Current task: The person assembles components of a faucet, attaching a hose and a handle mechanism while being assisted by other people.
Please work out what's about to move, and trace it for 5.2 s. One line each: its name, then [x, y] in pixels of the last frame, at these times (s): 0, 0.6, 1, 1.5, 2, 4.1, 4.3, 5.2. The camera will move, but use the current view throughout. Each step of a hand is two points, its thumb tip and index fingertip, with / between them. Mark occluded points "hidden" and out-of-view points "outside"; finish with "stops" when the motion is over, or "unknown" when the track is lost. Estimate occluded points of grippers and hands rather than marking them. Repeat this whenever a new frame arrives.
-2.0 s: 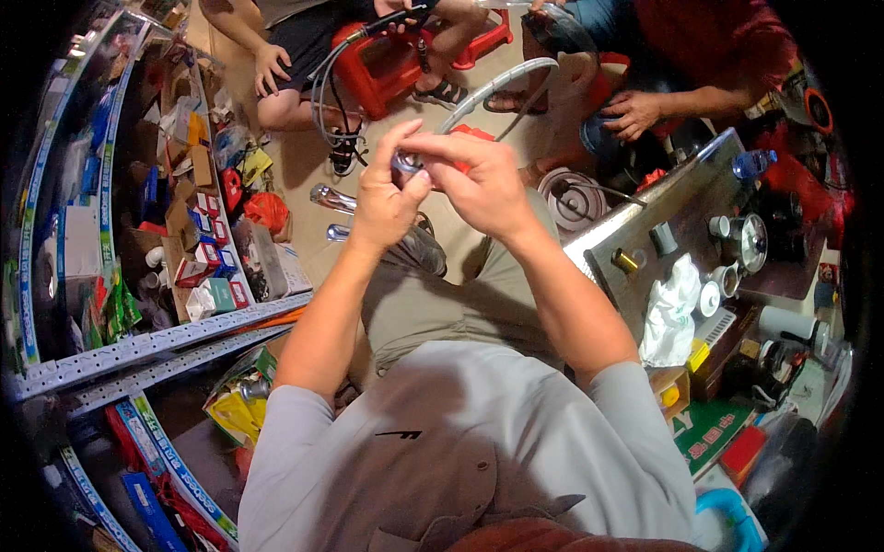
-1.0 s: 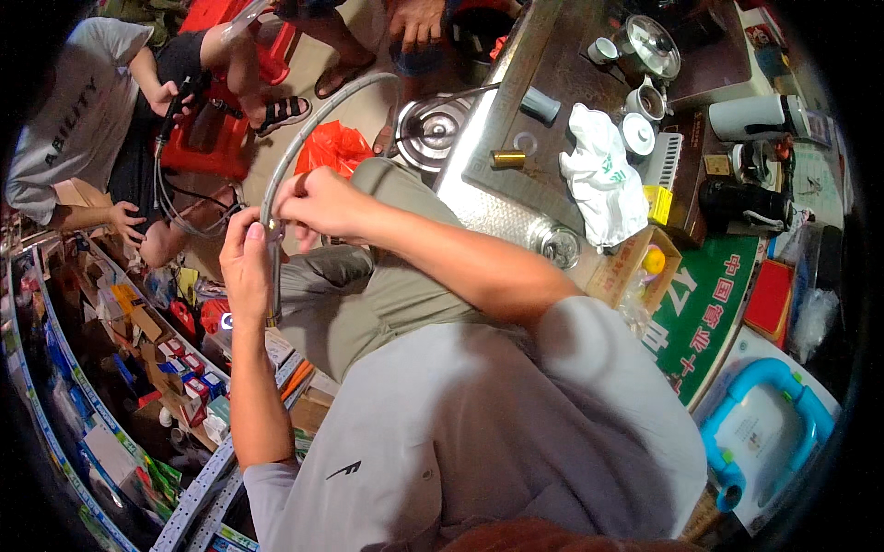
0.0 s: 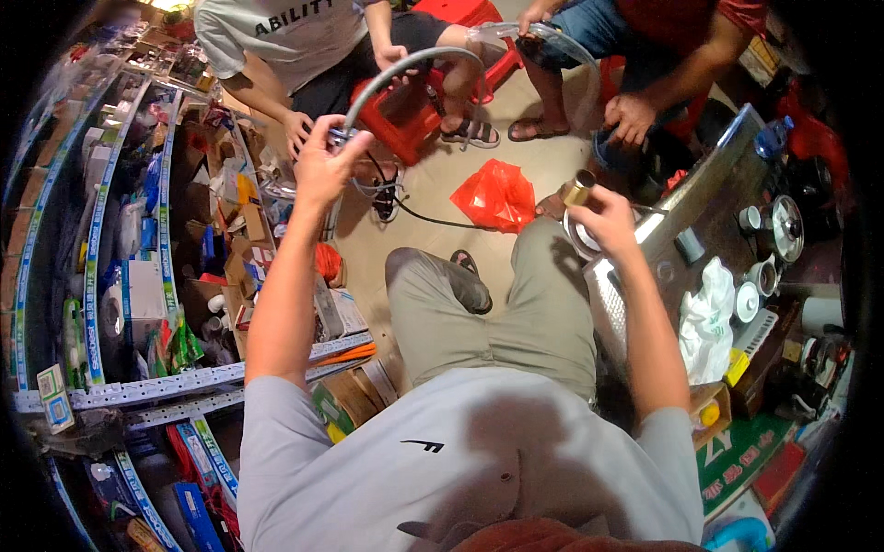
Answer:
chrome faucet with braided hose: [338, 138] [242, 188] [205, 198] [212, 197] [210, 204] [335, 231] [360, 227] [396, 231]
brass threaded tube: [579, 189] [463, 194] [451, 167] [469, 162] [471, 167] [452, 172] [418, 193] [428, 227]
left hand: [363, 136]/[351, 125] [223, 119]/[231, 109] [165, 133]/[186, 112] [163, 134]/[192, 107] [157, 136]/[191, 108] [357, 241]/[345, 216] [376, 239]/[365, 211] [416, 247]/[403, 226]
right hand: [570, 208]/[571, 204] [459, 210]/[465, 205] [441, 181]/[448, 175] [456, 175]/[465, 171] [460, 179]/[464, 172] [462, 175]/[449, 145] [435, 206]/[427, 182] [440, 240]/[438, 217]

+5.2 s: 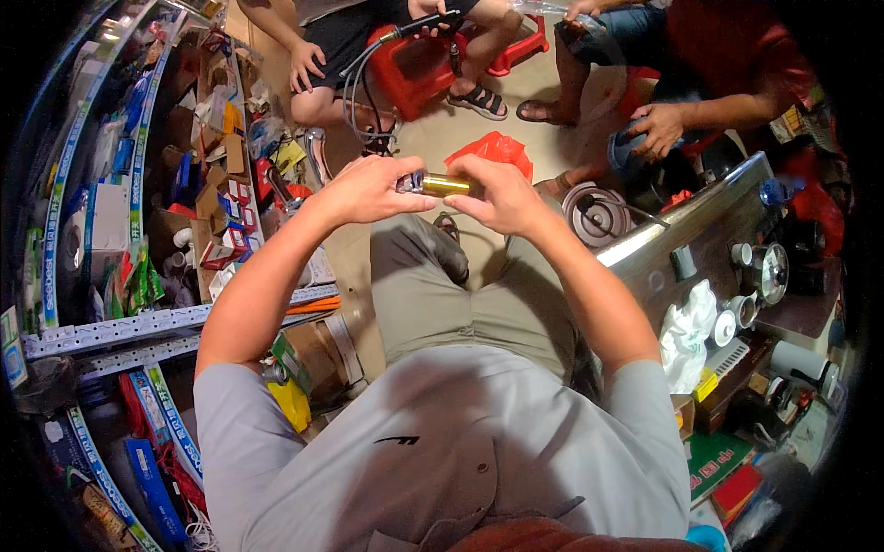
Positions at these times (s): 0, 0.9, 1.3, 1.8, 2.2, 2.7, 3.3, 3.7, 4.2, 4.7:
chrome faucet with braided hose: [409, 182] [403, 214] [390, 240] [400, 238] [399, 251] [394, 253] [354, 282] [409, 247] [398, 244] [391, 238]
brass threaded tube: [446, 185] [442, 198] [446, 211] [448, 219] [447, 225] [436, 230] [435, 241] [433, 242] [436, 239] [449, 220]
left hand: [430, 204]/[416, 178] [414, 199]/[408, 207] [419, 213]/[426, 216] [419, 215]/[421, 218] [428, 230]/[416, 234] [412, 229]/[410, 239] [432, 237]/[427, 248] [411, 250]/[413, 247] [422, 256]/[423, 242] [404, 262]/[398, 229]
right hand: [455, 202]/[457, 176] [457, 214]/[453, 185] [463, 225]/[460, 200] [456, 239]/[438, 204] [457, 240]/[436, 209] [460, 235]/[442, 218] [446, 253]/[427, 226] [446, 255]/[406, 217] [444, 253]/[422, 224] [454, 236]/[439, 205]

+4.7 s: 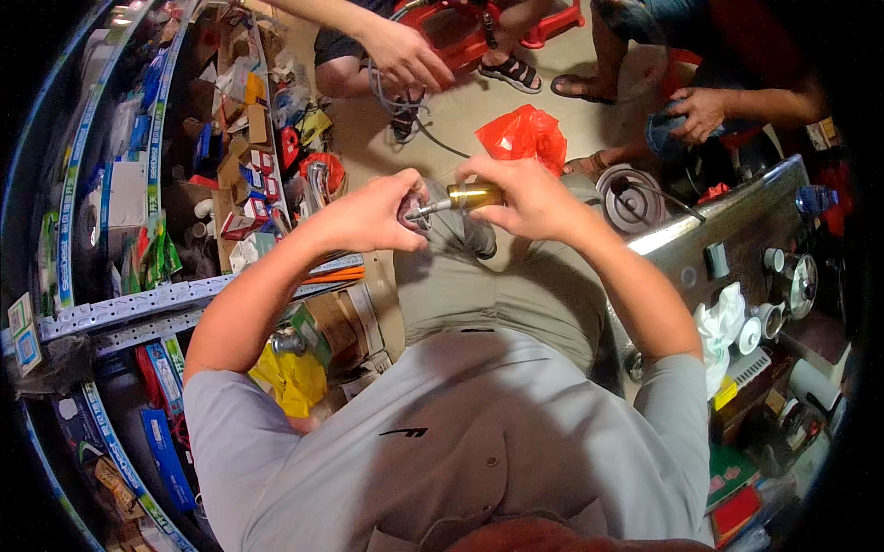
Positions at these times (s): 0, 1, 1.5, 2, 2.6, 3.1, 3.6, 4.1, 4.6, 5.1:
chrome faucet with braided hose: [413, 213] [393, 112] [404, 113] [392, 102] [349, 76] [327, 98] [324, 104] [332, 90] [331, 87] [328, 76]
brass threaded tube: [475, 196] [505, 130] [473, 125] [465, 107] [518, 93] [465, 91] [452, 90] [449, 99] [462, 84] [463, 82]
left hand: [426, 239]/[421, 203] [395, 131]/[395, 102] [397, 130]/[406, 99] [377, 119]/[391, 81] [438, 92]/[450, 64] [420, 107]/[428, 76] [417, 111]/[426, 79] [428, 111]/[433, 83] [428, 100]/[436, 72] [422, 95]/[432, 66]
right hand: [479, 214]/[465, 180] [499, 143]/[501, 112] [469, 140]/[477, 122] [460, 120]/[469, 95] [511, 105]/[519, 85] [467, 106]/[473, 80] [454, 101]/[460, 80] [460, 105]/[467, 109] [466, 99]/[468, 84] [464, 108]/[469, 82]

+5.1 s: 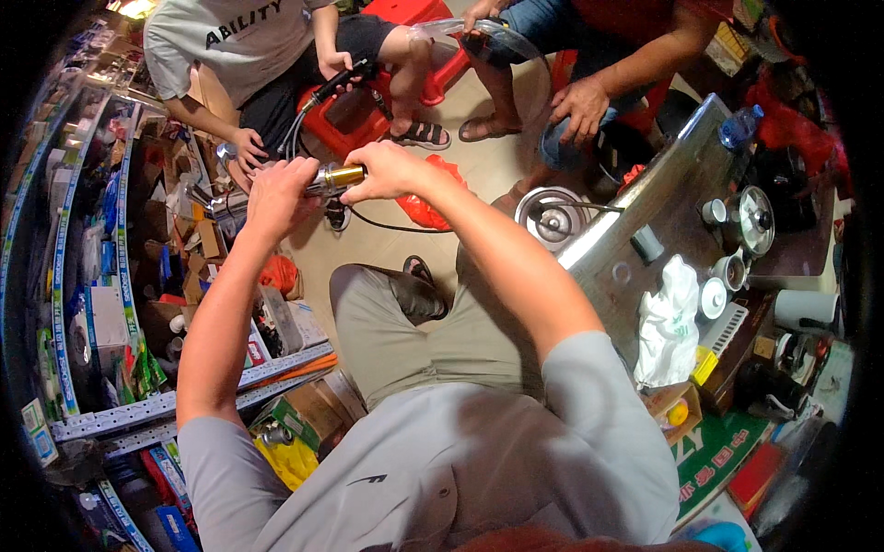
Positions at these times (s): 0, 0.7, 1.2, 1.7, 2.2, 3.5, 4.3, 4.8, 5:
chrome faucet with braided hose: [235, 204] [313, 201] [309, 208] [314, 214] [325, 217] [211, 165] [252, 193] [238, 183] [133, 153]
brass threaded tube: [344, 175] [340, 194] [356, 188] [360, 192] [351, 203] [236, 130] [276, 167] [261, 152] [165, 119]
left hand: [313, 198]/[312, 172] [319, 219]/[310, 199] [310, 223]/[304, 198] [338, 220]/[319, 201] [345, 223]/[334, 193] [229, 153]/[227, 121] [265, 187]/[269, 163] [250, 177]/[246, 150] [153, 159]/[154, 127]
right hand: [349, 199]/[351, 173] [353, 200]/[359, 181] [358, 197]/[360, 180] [359, 203]/[364, 185] [354, 214]/[355, 193] [400, 223]/[413, 182] [655, 236]/[670, 219] [624, 273]/[639, 260] [605, 257]/[624, 236]

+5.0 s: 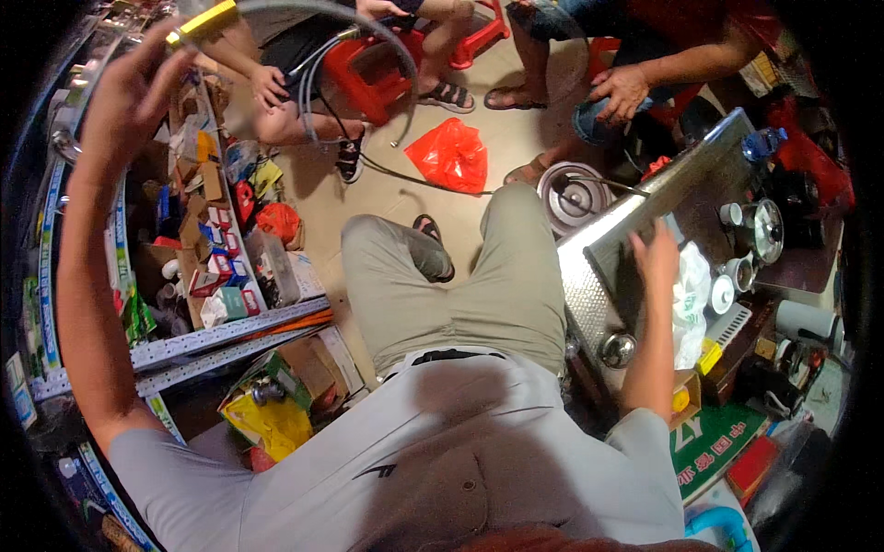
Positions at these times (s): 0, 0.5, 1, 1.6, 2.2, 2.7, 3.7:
chrome faucet with braided hose: [159, 55] hidden hidden [83, 64] [198, 75] [182, 115] [210, 108]
brass threaded tube: [204, 22] hidden hidden [112, 15] [241, 52] [210, 83] [236, 62]
right hand: [627, 237]/[647, 220] [340, 74]/[364, 48] [294, 20]/[314, 9] [408, 60]/[416, 53] [470, 103]/[474, 99] [415, 75]/[406, 63] [389, 78]/[391, 75]

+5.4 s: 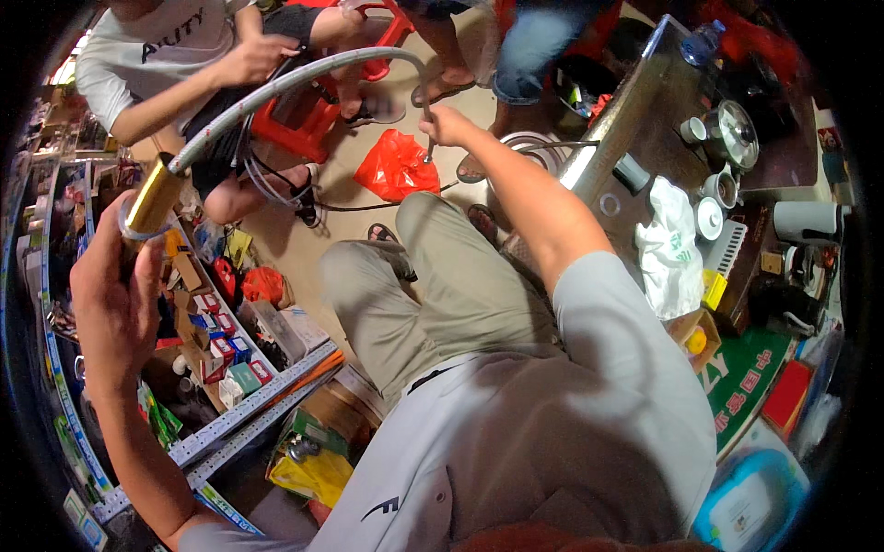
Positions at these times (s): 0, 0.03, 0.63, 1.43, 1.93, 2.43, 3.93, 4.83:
chrome faucet with braided hose: [133, 251] [135, 252] [155, 244] [148, 223] [142, 210] [142, 203] [112, 239] [134, 255]
brass threaded tube: [155, 196] [159, 197] [180, 194] [170, 180] [161, 170] [159, 162] [120, 182] [134, 205]
translucent ring washer: [609, 204] [609, 204] [609, 204] [609, 204] [609, 204] [607, 201] [403, 172] [378, 181]
left hand: [148, 240]/[141, 197] [151, 241]/[144, 199] [167, 233]/[160, 194] [160, 210]/[157, 177] [157, 198]/[155, 174] [152, 195]/[153, 172] [120, 213]/[116, 189] [137, 232]/[133, 212]
right hand: [420, 128]/[426, 128] [421, 130]/[427, 130] [430, 133]/[434, 132] [423, 152]/[425, 146] [666, 191]/[665, 193] [611, 206]/[620, 202] [405, 171]/[405, 170] [382, 170]/[374, 169]

